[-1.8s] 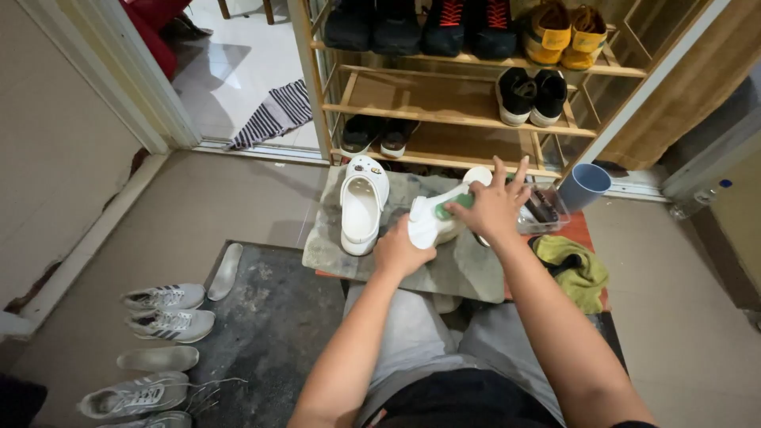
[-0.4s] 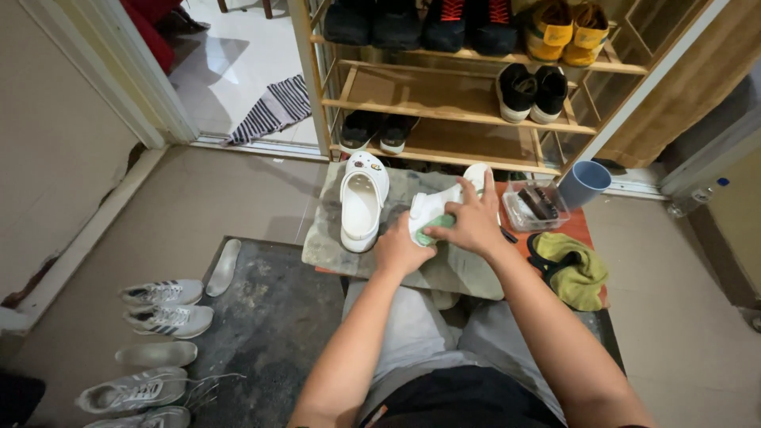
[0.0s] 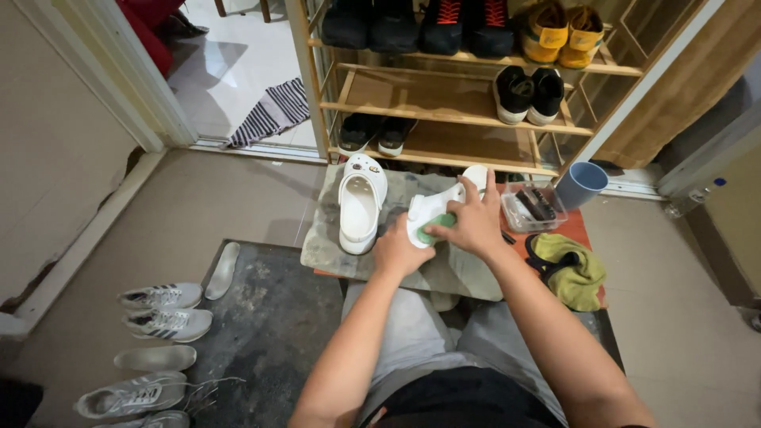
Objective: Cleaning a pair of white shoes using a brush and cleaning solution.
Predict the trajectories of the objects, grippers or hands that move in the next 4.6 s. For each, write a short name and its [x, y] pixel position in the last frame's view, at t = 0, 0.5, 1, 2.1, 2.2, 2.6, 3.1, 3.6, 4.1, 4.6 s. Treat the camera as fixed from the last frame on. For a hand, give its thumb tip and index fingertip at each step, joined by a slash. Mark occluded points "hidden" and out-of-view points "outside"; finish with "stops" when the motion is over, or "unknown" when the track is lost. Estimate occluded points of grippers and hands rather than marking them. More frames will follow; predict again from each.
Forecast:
green scrub brush: [436, 228] [446, 217] [459, 208] [468, 213] [454, 223] [439, 224] [447, 238] [444, 247] [449, 245] [440, 240]
left hand: [433, 250]/[410, 220] [432, 250]/[408, 222] [433, 250]/[408, 221] [426, 246]/[413, 210] [425, 249]/[396, 206] [414, 230]/[424, 212] [424, 241]/[435, 229] [424, 258]/[427, 226] [430, 255]/[427, 228] [427, 227]/[418, 207]
right hand: [426, 231]/[445, 214] [435, 222]/[455, 204] [450, 208]/[474, 198] [471, 225]/[476, 207] [461, 237]/[463, 218] [457, 240]/[450, 218] [457, 250]/[459, 244] [455, 264]/[456, 258] [457, 264]/[456, 255] [455, 250]/[451, 238]

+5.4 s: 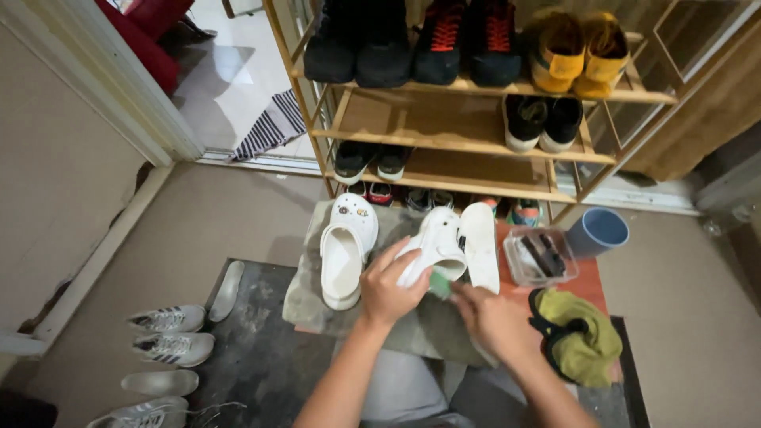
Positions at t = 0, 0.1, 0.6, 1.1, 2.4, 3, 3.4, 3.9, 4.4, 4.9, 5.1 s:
white clog: [434, 245] [434, 247] [429, 251] [423, 252] [459, 229] [448, 238] [457, 238] [449, 232] [447, 233] stops
green scrub brush: [441, 285] [437, 289] [445, 276] [441, 278] [462, 282] [453, 282] [466, 284] [456, 273] [450, 277] [444, 282] [444, 282]
left hand: [425, 265]/[419, 253] [424, 263]/[417, 250] [415, 262]/[411, 250] [408, 261]/[403, 251] [464, 244]/[452, 230] [450, 250]/[441, 237] [464, 252]/[453, 241] [452, 247]/[442, 234] [453, 249]/[440, 238] [439, 241]/[430, 234] [444, 244]/[432, 236]
right hand: [454, 301]/[452, 284] [451, 303]/[448, 289] [461, 288]/[464, 288] [453, 289]/[457, 289] [470, 292]/[466, 288] [468, 290]/[464, 288] [480, 296]/[483, 297] [472, 287]/[468, 290] [463, 276]/[465, 281] [461, 302]/[463, 305] [460, 273]/[459, 280]

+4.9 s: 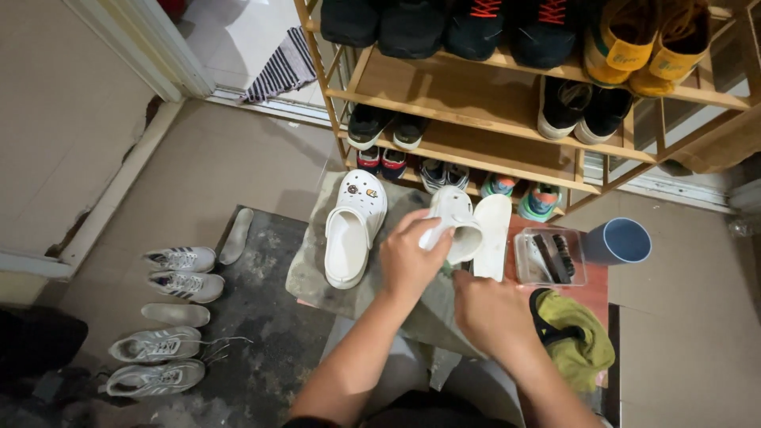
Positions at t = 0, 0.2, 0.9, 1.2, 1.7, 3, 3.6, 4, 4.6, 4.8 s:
white clog: [453, 224] [452, 219] [449, 220] [448, 221] [444, 229] [445, 232] [443, 231] [445, 231] [437, 230] [437, 229]
green scrub brush: [451, 270] [451, 269] [451, 266] [452, 265] [456, 254] hidden hidden hidden [450, 265] [449, 269]
right hand: [466, 292]/[467, 294] [467, 259]/[466, 264] [459, 265]/[459, 265] [453, 286]/[449, 277] [478, 279]/[477, 273] [460, 268]/[459, 275] [457, 271]/[461, 281] [455, 265]/[461, 271] [469, 277]/[470, 271] [464, 286]/[468, 285]

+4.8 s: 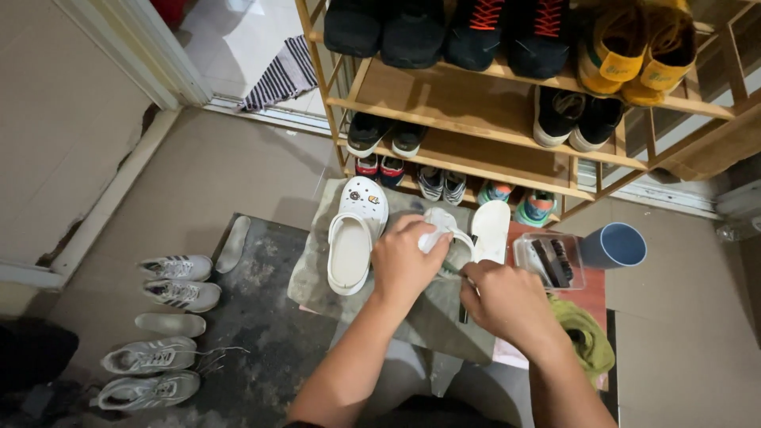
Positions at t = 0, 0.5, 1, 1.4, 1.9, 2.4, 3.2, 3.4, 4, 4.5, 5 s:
right hand: [469, 288]/[473, 287] [473, 274]/[473, 282] [461, 260]/[463, 269] [461, 259]/[464, 270] [458, 259]/[462, 269] [467, 270]/[467, 279] [464, 265]/[467, 275] [468, 269]/[470, 279] [465, 262]/[466, 269] stops

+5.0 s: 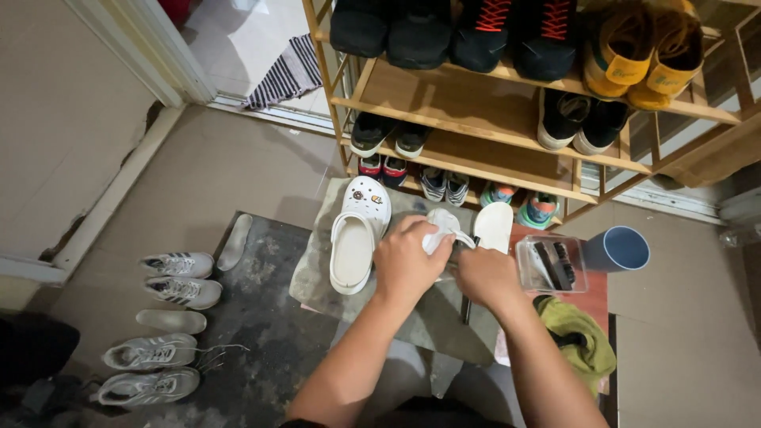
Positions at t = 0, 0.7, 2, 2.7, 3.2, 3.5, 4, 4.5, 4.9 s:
right hand: [466, 268]/[467, 273] [467, 272]/[467, 275] [457, 268]/[459, 275] [462, 277]/[463, 280] [452, 279]/[454, 276] [456, 265]/[458, 270] [452, 265]/[459, 272] [449, 258]/[460, 272] [453, 279]/[455, 277]

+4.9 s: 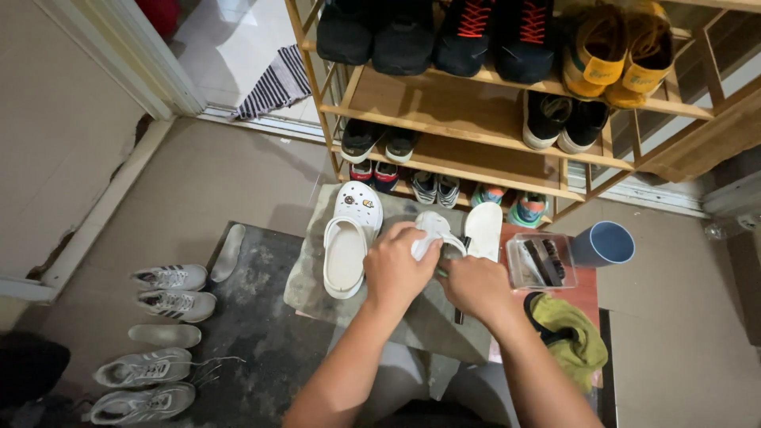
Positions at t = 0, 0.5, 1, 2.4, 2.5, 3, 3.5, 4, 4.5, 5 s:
right hand: [444, 278]/[447, 277] [443, 281]/[446, 277] [446, 281]/[453, 281] [446, 284]/[450, 281] [445, 280]/[452, 280] [453, 273]/[457, 279] [452, 270]/[456, 275] [453, 268]/[456, 274] [444, 259]/[453, 276] [453, 272]/[456, 276]

